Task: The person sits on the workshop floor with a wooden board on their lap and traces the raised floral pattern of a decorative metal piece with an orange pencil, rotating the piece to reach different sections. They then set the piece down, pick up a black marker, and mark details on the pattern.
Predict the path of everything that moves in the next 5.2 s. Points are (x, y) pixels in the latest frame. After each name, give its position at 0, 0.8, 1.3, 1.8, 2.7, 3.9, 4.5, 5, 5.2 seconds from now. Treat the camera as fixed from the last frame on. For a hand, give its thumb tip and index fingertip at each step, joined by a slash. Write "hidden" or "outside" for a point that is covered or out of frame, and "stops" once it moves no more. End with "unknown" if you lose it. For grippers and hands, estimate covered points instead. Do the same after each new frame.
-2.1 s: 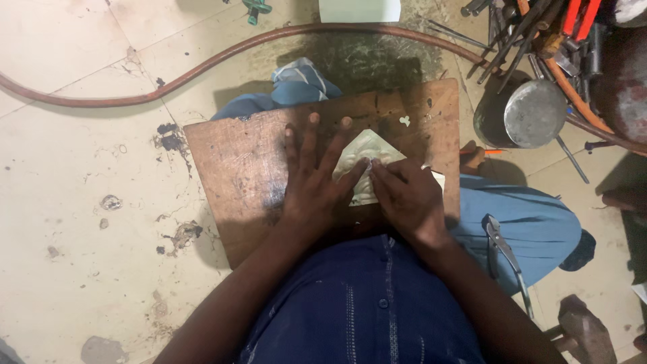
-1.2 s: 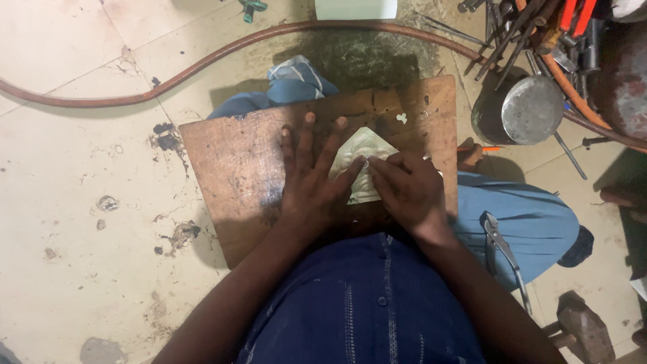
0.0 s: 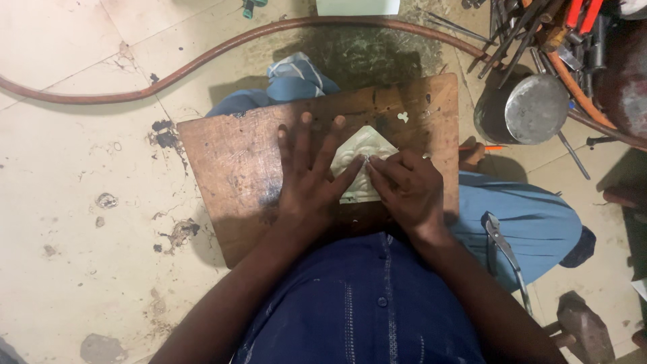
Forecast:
orange pencil: (493, 148) (493, 148) (493, 148) (493, 148) (493, 148) (493, 148) (472, 159) (470, 163) (406, 171)
left hand: (334, 178)/(360, 155) (359, 187)/(360, 156) (328, 168)/(351, 146) (353, 212)/(365, 164) (349, 205)/(358, 154) (345, 199)/(367, 148) (354, 204)/(362, 154) (357, 203)/(363, 152) (359, 202)/(365, 153)
right hand: (371, 170)/(372, 159) (384, 166)/(378, 154) (369, 165)/(376, 153) (371, 167)/(376, 155) (435, 153)/(430, 138) (476, 159)/(479, 161) (474, 161)/(490, 158) (465, 137)/(467, 131) (405, 148)/(401, 141)

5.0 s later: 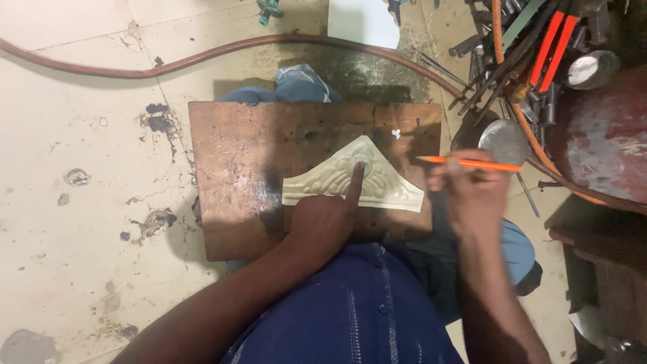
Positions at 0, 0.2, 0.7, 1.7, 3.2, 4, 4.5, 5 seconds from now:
orange pencil: (471, 164) (418, 164) (389, 157) (388, 155) (398, 154) stops
right hand: (448, 160)/(450, 155) (395, 163)/(392, 157) (375, 160)/(377, 154) stops

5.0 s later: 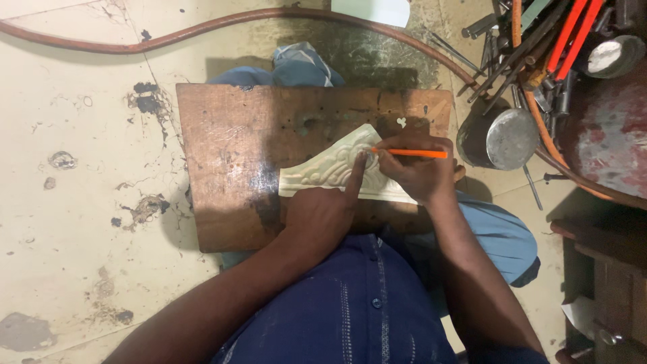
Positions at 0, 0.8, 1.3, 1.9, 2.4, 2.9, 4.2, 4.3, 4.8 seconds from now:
orange pencil: (410, 153) (393, 160) (384, 163) (385, 163) (386, 163) (400, 158) (405, 173) stops
left hand: (343, 199)/(359, 152) (341, 201)/(359, 152) (326, 206)/(339, 139) (335, 167)/(343, 165) (342, 179)/(363, 161) (345, 173)/(358, 166) (352, 173)/(363, 166) stops
right hand: (382, 152)/(382, 144) (371, 160)/(374, 149) (367, 165)/(371, 153) (366, 163)/(373, 154) (366, 162)/(372, 155) (395, 155)/(385, 148) (383, 165)/(386, 154) stops

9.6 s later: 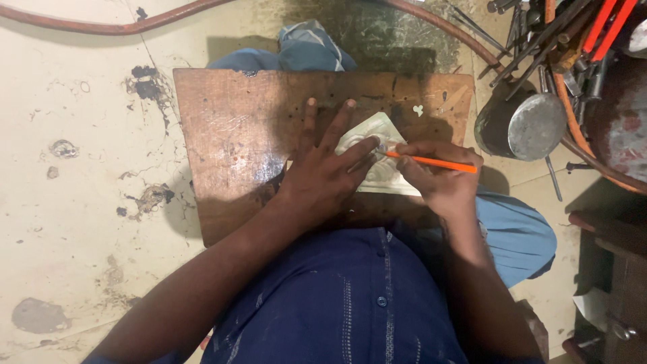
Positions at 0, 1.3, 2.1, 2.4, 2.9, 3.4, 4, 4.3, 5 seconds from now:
embossed triangular metal plate: (376, 164) (379, 163) (380, 165) (389, 165) (385, 171) (388, 164) (381, 162) (372, 162) (359, 161)
small Om-shaped metal cutout: (380, 147) (380, 146) (370, 134) stops
orange pencil: (431, 162) (443, 153) (443, 192) (469, 170) (493, 211) (450, 185) (453, 190) (427, 172) (414, 168)
left hand: (361, 176)/(369, 158) (361, 175)/(370, 158) (344, 178)/(357, 129) (367, 182)/(382, 134) (367, 121)/(373, 112) (363, 203)/(360, 144) (357, 176)/(355, 140) (357, 174)/(357, 138) (351, 172)/(337, 154)
right hand: (400, 160)/(402, 148) (422, 150)/(420, 141) (413, 194)/(434, 171) (437, 169)/(456, 146) (496, 193)/(485, 169) (433, 181)/(441, 158) (441, 182)/(439, 164) (403, 163)/(400, 153) (389, 162)/(390, 159)

